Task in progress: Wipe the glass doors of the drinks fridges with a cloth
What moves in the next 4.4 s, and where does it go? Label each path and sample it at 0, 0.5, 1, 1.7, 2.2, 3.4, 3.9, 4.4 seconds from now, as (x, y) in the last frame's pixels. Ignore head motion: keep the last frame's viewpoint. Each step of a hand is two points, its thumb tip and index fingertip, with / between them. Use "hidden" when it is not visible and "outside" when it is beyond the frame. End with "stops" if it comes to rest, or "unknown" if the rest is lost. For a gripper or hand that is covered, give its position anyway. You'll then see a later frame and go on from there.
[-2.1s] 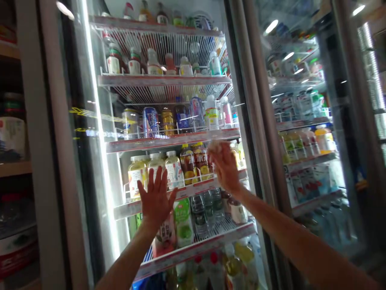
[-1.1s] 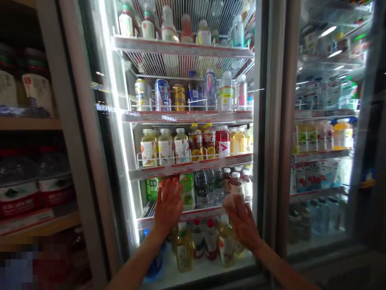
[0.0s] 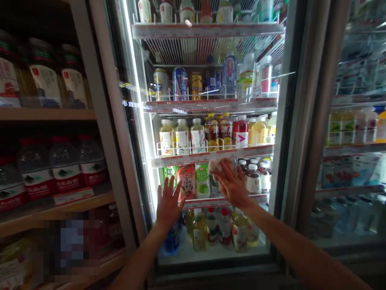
small pale wiping cloth: (217, 168) (209, 148) (186, 160) (158, 163) (145, 143) (236, 137) (280, 142) (281, 181)
left hand: (183, 195)/(182, 181) (180, 195)/(175, 179) (170, 199)/(166, 183) (149, 196)/(143, 180) (138, 187)/(127, 170) (195, 159)/(188, 142) (198, 166)/(189, 149) (202, 199)/(195, 181)
right hand: (221, 185)/(213, 175) (210, 173)/(204, 161) (192, 181)/(183, 168) (169, 182)/(154, 171) (157, 165)/(142, 153) (233, 151)/(232, 138) (256, 153)/(261, 143) (260, 188)/(267, 175)

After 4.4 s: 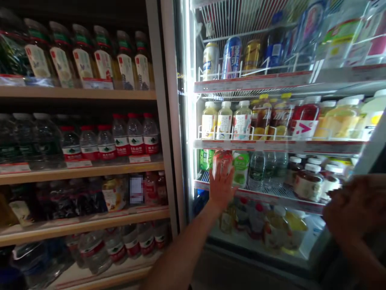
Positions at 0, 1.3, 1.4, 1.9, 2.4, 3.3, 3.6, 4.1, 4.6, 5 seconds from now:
small pale wiping cloth: (365, 189) (271, 176) (275, 177) (267, 170) (243, 171) (359, 166) (328, 154) (347, 140) (261, 143) (230, 154)
left hand: (236, 185)/(232, 166) (233, 188)/(231, 173) (232, 185)/(230, 169) (231, 180)/(225, 163) (217, 176)/(209, 160) (213, 168)/(210, 154) (224, 164)/(216, 149) (221, 166)/(214, 150) (221, 161)/(214, 143) (216, 160)/(208, 144)
right hand: (321, 190)/(335, 177) (271, 191)/(271, 177) (273, 189)/(272, 176) (257, 186)/(257, 171) (253, 174)/(257, 160) (298, 173)/(309, 161) (292, 167)/(313, 153) (288, 157)/(310, 141) (258, 159)/(259, 143) (235, 165)/(227, 151)

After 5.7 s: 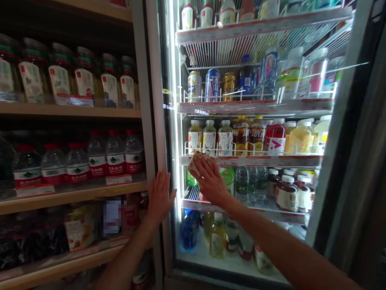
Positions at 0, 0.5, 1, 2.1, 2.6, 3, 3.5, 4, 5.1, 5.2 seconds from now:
small pale wiping cloth: (197, 164) (174, 184) (176, 149) (233, 127) (255, 142) (299, 135) (327, 129) (298, 146) (240, 156) (243, 174)
left hand: (173, 189)/(169, 173) (160, 193)/(156, 177) (165, 167)/(158, 151) (230, 135)/(232, 121) (246, 143)/(255, 132) (293, 134)/(310, 123) (322, 148)/(341, 137) (291, 163)/(309, 154) (235, 168)/(247, 159) (233, 170)/(247, 164)
right hand: (201, 188)/(190, 176) (180, 196)/(168, 188) (181, 161)/(169, 153) (295, 138)/(302, 119) (294, 140)/(303, 121) (329, 149)/(343, 128) (362, 155)/outside (332, 156)/(348, 135) unknown

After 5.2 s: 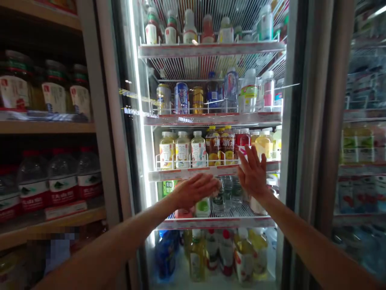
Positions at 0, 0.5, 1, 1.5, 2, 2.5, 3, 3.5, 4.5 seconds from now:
small pale wiping cloth: (213, 186) (178, 158) (160, 159) (163, 191) (176, 174) (205, 202) (233, 188) (271, 186) (183, 187)
left hand: (203, 183)/(216, 175) (181, 175)/(186, 164) (161, 172)/(166, 160) (159, 189)/(166, 180) (176, 193)/(184, 183) (197, 206)/(208, 197) (228, 196)/(239, 187) (267, 203)/(278, 193) (182, 207)/(192, 199)
right hand: (238, 166)/(240, 150) (210, 171)/(207, 155) (211, 171)/(206, 157) (208, 174)/(205, 158) (211, 193)/(204, 178) (232, 204)/(228, 188) (260, 210)/(261, 193) (287, 216)/(293, 199) (226, 211)/(223, 194)

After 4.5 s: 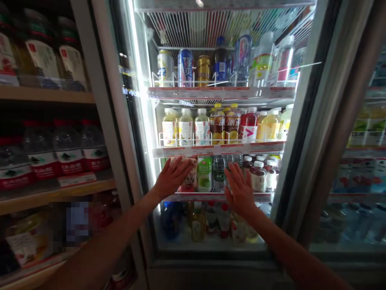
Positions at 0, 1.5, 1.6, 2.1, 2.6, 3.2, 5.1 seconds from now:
small pale wiping cloth: (186, 165) (144, 131) (169, 131) (184, 125) (148, 107) (188, 124) (190, 128)
left hand: (185, 183)/(195, 176) (156, 139)/(150, 124) (167, 137)/(166, 123) (181, 133)/(185, 119) (165, 117)/(159, 101) (181, 129)/(183, 114) (175, 153)/(158, 133)
right hand: (227, 187)/(225, 171) (217, 138)/(216, 120) (218, 135)/(218, 118) (221, 133)/(219, 116) (221, 133)/(219, 114) (221, 133)/(220, 115) (171, 145)/(163, 127)

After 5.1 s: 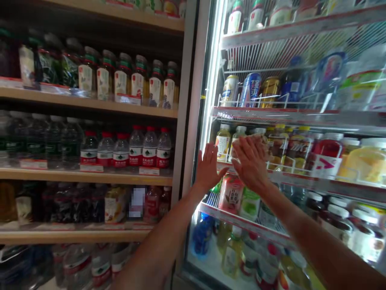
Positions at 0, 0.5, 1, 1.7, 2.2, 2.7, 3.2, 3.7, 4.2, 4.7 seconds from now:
small pale wiping cloth: (258, 146) (310, 144) (317, 144) (327, 143) outside outside (290, 128) (290, 131) outside outside
left hand: (232, 167)/(221, 145) (226, 168)/(217, 148) (226, 166)/(216, 148) (222, 165)/(215, 148) (237, 153)/(225, 134) (237, 154)/(225, 135) (234, 155)/(225, 137) (232, 155)/(225, 137) (235, 122)/(223, 107) (237, 120)/(224, 105)
right hand: (232, 158)/(230, 141) (288, 153)/(293, 131) unknown

